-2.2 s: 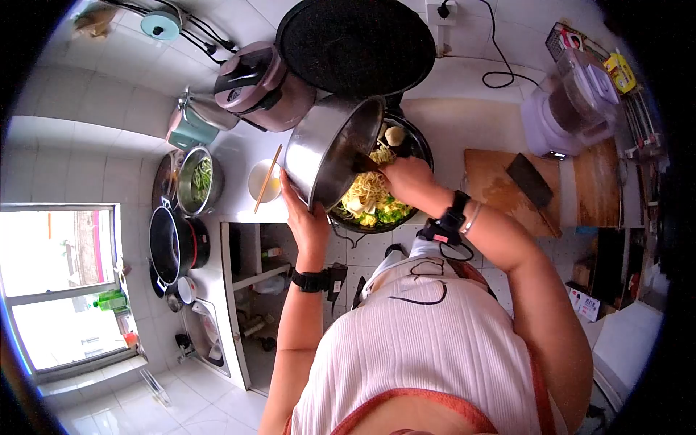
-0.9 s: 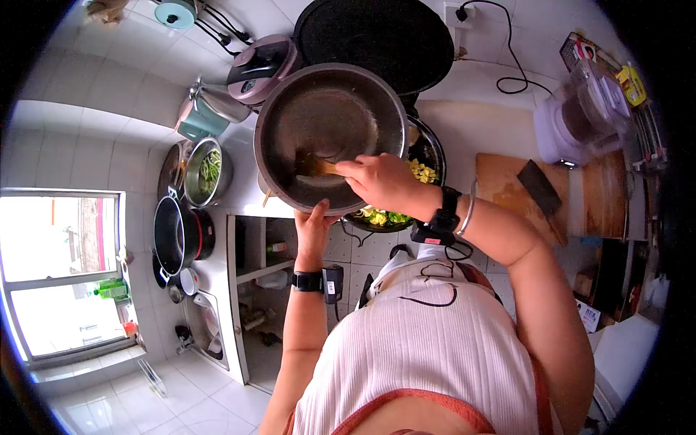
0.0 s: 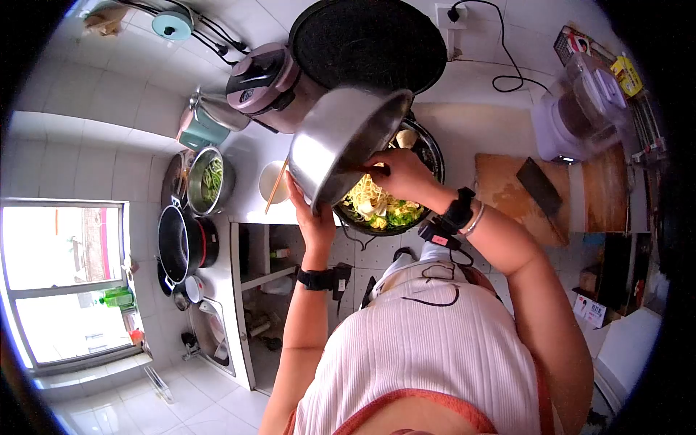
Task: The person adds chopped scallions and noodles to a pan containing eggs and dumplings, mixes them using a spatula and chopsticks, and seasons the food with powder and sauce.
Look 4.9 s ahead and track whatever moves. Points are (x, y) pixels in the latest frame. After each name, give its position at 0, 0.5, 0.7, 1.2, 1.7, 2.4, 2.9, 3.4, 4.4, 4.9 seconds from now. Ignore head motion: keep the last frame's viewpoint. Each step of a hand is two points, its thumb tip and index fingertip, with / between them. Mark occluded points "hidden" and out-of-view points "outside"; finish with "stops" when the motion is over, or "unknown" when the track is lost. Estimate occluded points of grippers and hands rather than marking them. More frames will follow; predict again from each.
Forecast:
stainless steel mixing bowl: (343, 141) (347, 141) (323, 148) (310, 182) (314, 185) (306, 168) (324, 153) (253, 217) (280, 214) (482, 135)
wooden spatula: (368, 169) (372, 171) (405, 172) (421, 166) (367, 154) (350, 187) (378, 170) (422, 189) (410, 188) (418, 197)
left hand: (320, 202)/(286, 173) (325, 200)/(292, 171) (311, 208)/(276, 184) (308, 240)/(308, 226) (314, 243)/(308, 226) (307, 228)/(264, 205) (316, 212)/(278, 187) (273, 262)/(278, 253) (287, 264)/(297, 255) (458, 162)/(465, 161)
right hand: (375, 175)/(370, 164) (387, 178)/(383, 168) (416, 182)/(415, 174) (431, 175)/(428, 164) (398, 171)/(389, 152) (369, 193)/(368, 185) (384, 178)/(381, 167) (435, 194)/(432, 182) (421, 197)/(418, 186) (426, 220)/(426, 211)

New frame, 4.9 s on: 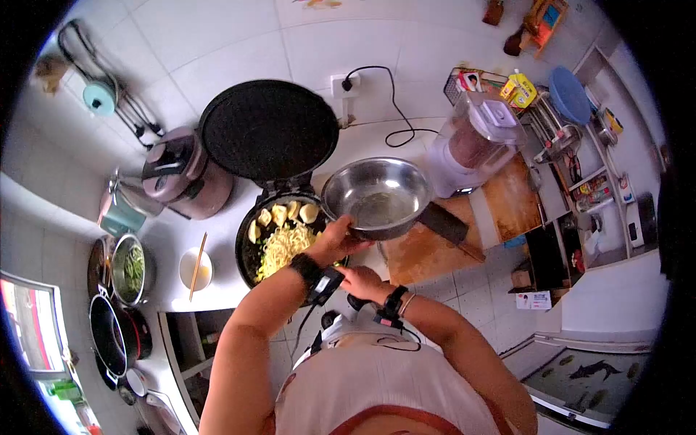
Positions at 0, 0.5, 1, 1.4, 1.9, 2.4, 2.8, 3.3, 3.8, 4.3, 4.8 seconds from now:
stainless steel mixing bowl: (376, 197) (375, 171) stops
wooden spatula: (328, 265) (337, 272) (330, 261) (305, 272) (320, 268) (293, 269) (297, 252) (342, 246) (321, 256) (348, 253) (319, 258)
pair of wooden chopsticks: (198, 266) (198, 266) (198, 266) (198, 266) (198, 266) (198, 266) (198, 266) (198, 266) (199, 258) (239, 292) (264, 274)
left hand: (358, 227)/(365, 224) (366, 194)/(367, 199) (318, 210)/(320, 201) (225, 335)/(229, 332) (237, 340)/(239, 334) (241, 342)/(242, 337) (240, 340)/(242, 335) (244, 313)/(242, 309) (194, 277)/(194, 275) (231, 313)/(231, 310) (260, 296)/(265, 301)
right hand: (340, 283)/(339, 275) (344, 281)/(332, 267) (340, 273)/(335, 261) (321, 279)/(314, 272) (332, 276)/(326, 264) (305, 274)/(299, 266) (308, 259)/(305, 251) (353, 238)/(352, 244) (333, 257)/(333, 255) (363, 245)/(365, 251) (325, 254)/(325, 261)

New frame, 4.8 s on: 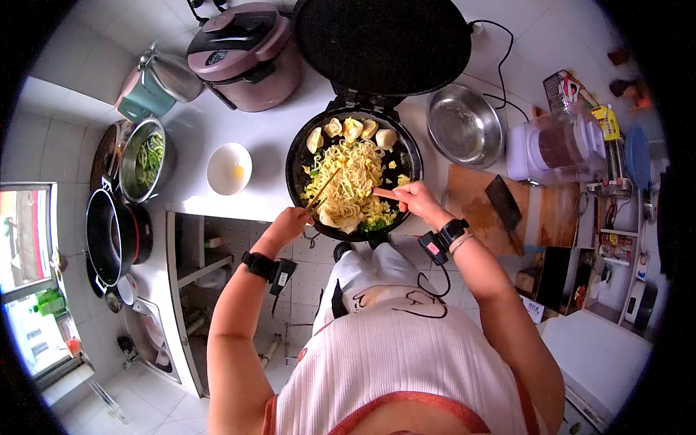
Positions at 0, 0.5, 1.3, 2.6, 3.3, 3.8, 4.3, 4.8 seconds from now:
wooden spatula: (387, 194) (395, 180) (387, 182) (411, 194) (367, 177) (373, 198) (375, 193) (388, 203)
pair of wooden chopsticks: (319, 194) (295, 203) (313, 198) (299, 208) (303, 206) (305, 213) (303, 213) (312, 217)
left hand: (308, 218)/(311, 225) (280, 221)/(279, 226) (296, 220)/(291, 222) (277, 229)/(277, 228) (290, 227)/(288, 230) (290, 235)/(289, 236) (288, 234)/(290, 234) (303, 234)/(301, 240)
right hand: (397, 191)/(393, 198) (416, 179)/(413, 180) (404, 182)/(402, 180) (428, 191)/(425, 197) (385, 176)/(385, 177) (387, 196)/(390, 197) (387, 185)/(390, 185) (402, 203)/(407, 208)

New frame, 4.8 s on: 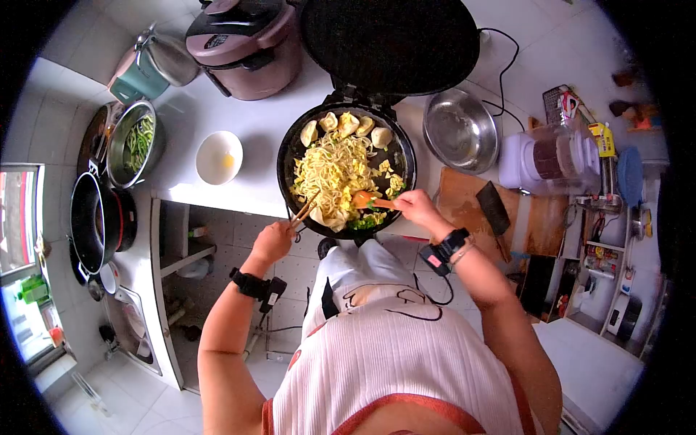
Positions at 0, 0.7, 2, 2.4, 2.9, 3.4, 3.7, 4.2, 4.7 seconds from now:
wooden spatula: (380, 202) (377, 224) (390, 168) (359, 168) (358, 139) (339, 152) (371, 169) (364, 164) (349, 199)
pair of wooden chopsticks: (302, 212) (301, 204) (291, 186) (292, 201) (292, 193) (281, 180) (284, 193) (302, 174) (303, 211)
left hand: (292, 229)/(290, 235) (292, 218)/(288, 221) (281, 205)/(279, 208) (280, 224)/(279, 226) (286, 212)/(284, 208) (270, 205)/(267, 206) (270, 217)/(269, 214) (292, 201)/(290, 205) (285, 237)/(285, 233)
right hand: (394, 203)/(399, 208) (393, 227)/(395, 225) (400, 168)/(400, 172) (370, 169)/(369, 168) (381, 150)/(376, 143) (362, 165)/(358, 157) (402, 182)/(393, 173) (374, 165)/(370, 165) (378, 208)/(374, 203)

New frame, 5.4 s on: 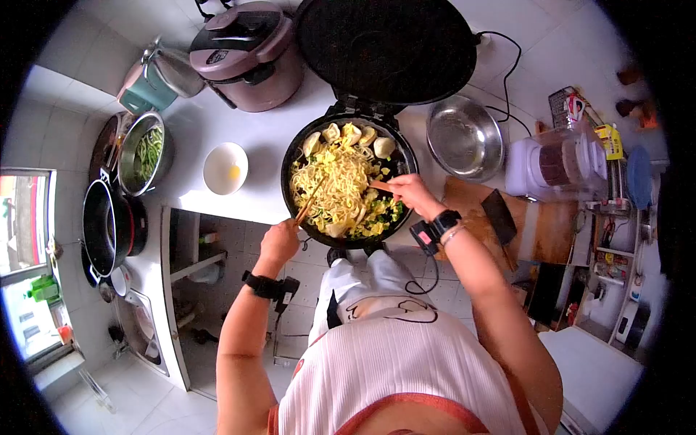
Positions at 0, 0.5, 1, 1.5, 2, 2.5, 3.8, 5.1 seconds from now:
wooden spatula: (382, 186) (345, 206) (400, 183) (377, 185) (357, 210) (376, 232) (390, 191) (417, 206)
pair of wooden chopsticks: (307, 206) (291, 224) (306, 216) (312, 203) (304, 228) (295, 225) (306, 244) (309, 242)
left hand: (297, 228)/(293, 230) (273, 249)/(271, 248) (289, 243)/(291, 236) (299, 229)/(299, 225) (288, 252)/(286, 251) (282, 247)/(281, 247) (290, 269)/(293, 272) (300, 266)/(303, 270)
right hand: (390, 186)/(386, 189) (367, 216)/(363, 207) (426, 190)/(421, 185) (385, 186)/(380, 186) (383, 219)/(374, 211) (395, 233)/(389, 233) (408, 183)/(409, 183) (433, 203)/(432, 203)

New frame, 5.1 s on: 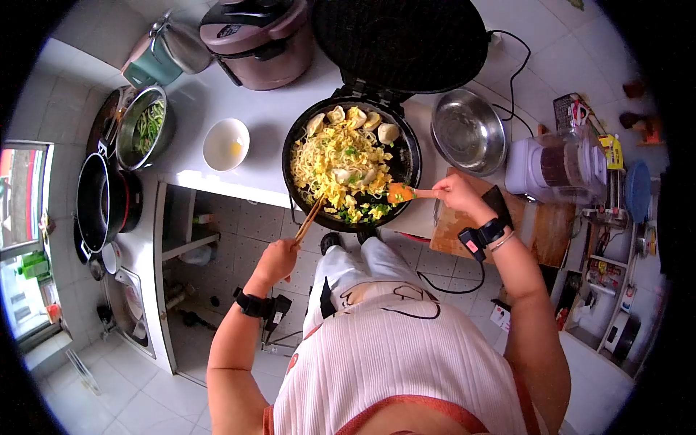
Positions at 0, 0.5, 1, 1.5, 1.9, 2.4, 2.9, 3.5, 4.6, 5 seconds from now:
wooden spatula: (418, 194) (369, 198) (415, 187) (402, 197) (391, 180) (376, 205) (420, 168) (374, 160) (371, 152) (408, 174)
pair of wooden chopsticks: (308, 222) (316, 209) (299, 208) (349, 213) (323, 193) (293, 178) (292, 175) (311, 186) (312, 164) (288, 189)
left hand: (296, 245)/(299, 250) (305, 234)/(308, 239) (290, 233)/(291, 235) (337, 243)/(340, 247) (313, 220)/(316, 224) (286, 203)/(288, 208) (285, 198)/(285, 200) (299, 212)/(298, 214) (294, 193)/(291, 192) (268, 216)/(269, 215)
right hand: (434, 191)/(433, 192) (383, 198)/(377, 202) (433, 187)/(431, 190) (419, 195)/(415, 197) (406, 179)/(402, 183) (392, 206)/(392, 212) (434, 168)/(433, 171) (385, 162)/(383, 159) (384, 156)/(380, 151) (428, 175)/(426, 175)

